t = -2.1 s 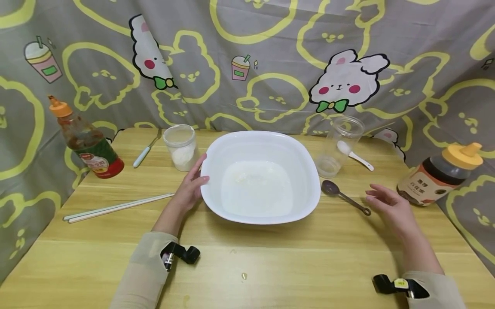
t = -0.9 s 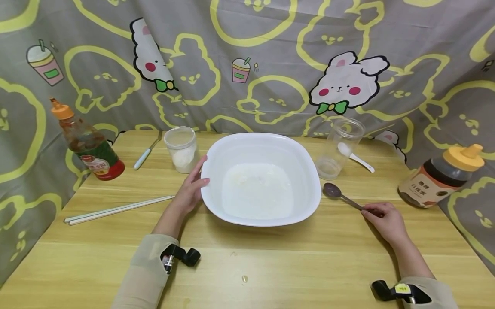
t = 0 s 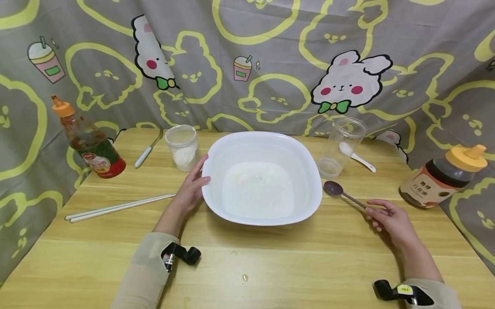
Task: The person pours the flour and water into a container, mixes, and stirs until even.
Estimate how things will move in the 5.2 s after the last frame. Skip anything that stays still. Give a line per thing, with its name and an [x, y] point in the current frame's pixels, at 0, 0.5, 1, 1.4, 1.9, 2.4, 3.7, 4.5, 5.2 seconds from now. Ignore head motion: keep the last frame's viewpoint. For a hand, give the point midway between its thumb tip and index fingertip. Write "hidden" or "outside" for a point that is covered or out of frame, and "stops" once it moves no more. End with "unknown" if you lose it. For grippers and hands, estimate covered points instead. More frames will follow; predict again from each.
dark brown long-handled spoon: [345, 196] [352, 187] [314, 169] [284, 170] [270, 179] [268, 180] [265, 182] [260, 169] [279, 167]
right hand: [370, 208] [380, 202] [345, 176] [308, 168] [286, 170] [285, 173] [283, 179] [275, 170] [292, 169]

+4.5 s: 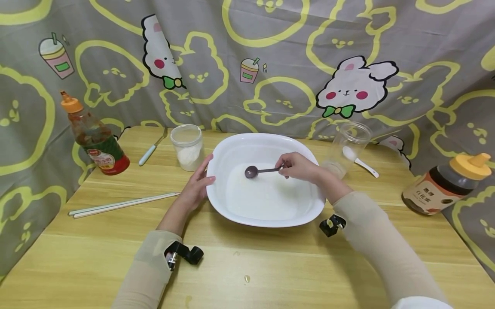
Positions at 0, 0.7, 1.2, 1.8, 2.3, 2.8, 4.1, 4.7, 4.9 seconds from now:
dark brown long-handled spoon: [265, 171] [284, 169] [257, 172] [285, 173] [257, 173] [284, 186] [291, 189] [271, 163] [257, 173]
right hand: [279, 172] [297, 171] [273, 174] [301, 172] [273, 175] [301, 181] [308, 182] [286, 164] [273, 173]

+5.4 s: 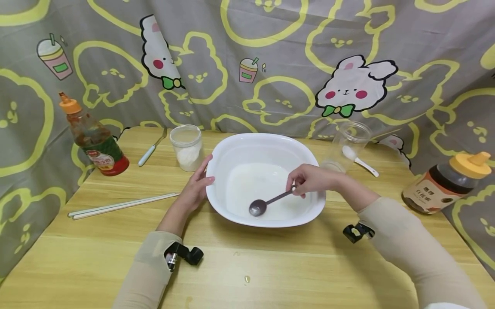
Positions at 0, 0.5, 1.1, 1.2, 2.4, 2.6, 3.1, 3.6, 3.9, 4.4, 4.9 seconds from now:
dark brown long-handled spoon: [272, 200] [297, 173] [261, 181] [263, 186] [254, 198] [271, 205] [300, 181] [265, 168] [250, 186] [282, 201] [274, 174]
right hand: [293, 193] [313, 170] [279, 180] [282, 183] [274, 193] [291, 197] [317, 174] [280, 168] [267, 183] [300, 191] [291, 170]

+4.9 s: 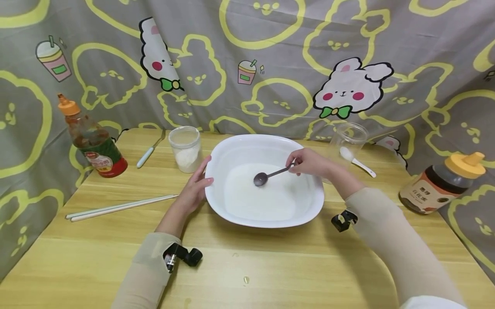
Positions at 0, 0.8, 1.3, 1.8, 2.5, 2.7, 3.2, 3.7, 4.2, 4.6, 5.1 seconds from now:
dark brown long-handled spoon: [273, 174] [282, 183] [262, 178] [275, 187] [260, 177] [263, 190] [287, 172] [251, 182] [280, 198] [280, 171] [255, 192]
right hand: [289, 170] [296, 175] [279, 175] [291, 180] [275, 177] [282, 186] [298, 172] [266, 183] [298, 190] [293, 172] [273, 190]

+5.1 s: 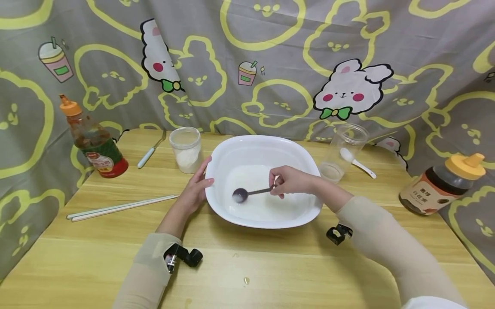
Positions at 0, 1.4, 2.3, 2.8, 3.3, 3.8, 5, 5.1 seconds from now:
dark brown long-handled spoon: [255, 192] [272, 206] [273, 168] [257, 197] [291, 183] [262, 172] [275, 175] [270, 176]
right hand: [273, 190] [292, 199] [283, 170] [276, 194] [306, 181] [274, 174] [289, 176] [285, 177]

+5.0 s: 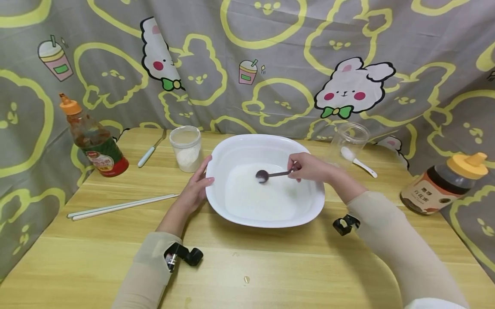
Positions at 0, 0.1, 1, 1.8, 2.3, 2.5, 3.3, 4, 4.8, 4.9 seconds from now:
dark brown long-handled spoon: [275, 174] [271, 175] [286, 181] [270, 203] [296, 173] [282, 168] [267, 206] [288, 169] [264, 209] [276, 208]
right hand: [290, 176] [285, 176] [302, 179] [290, 196] [309, 172] [294, 169] [287, 199] [300, 170] [286, 203] [296, 202]

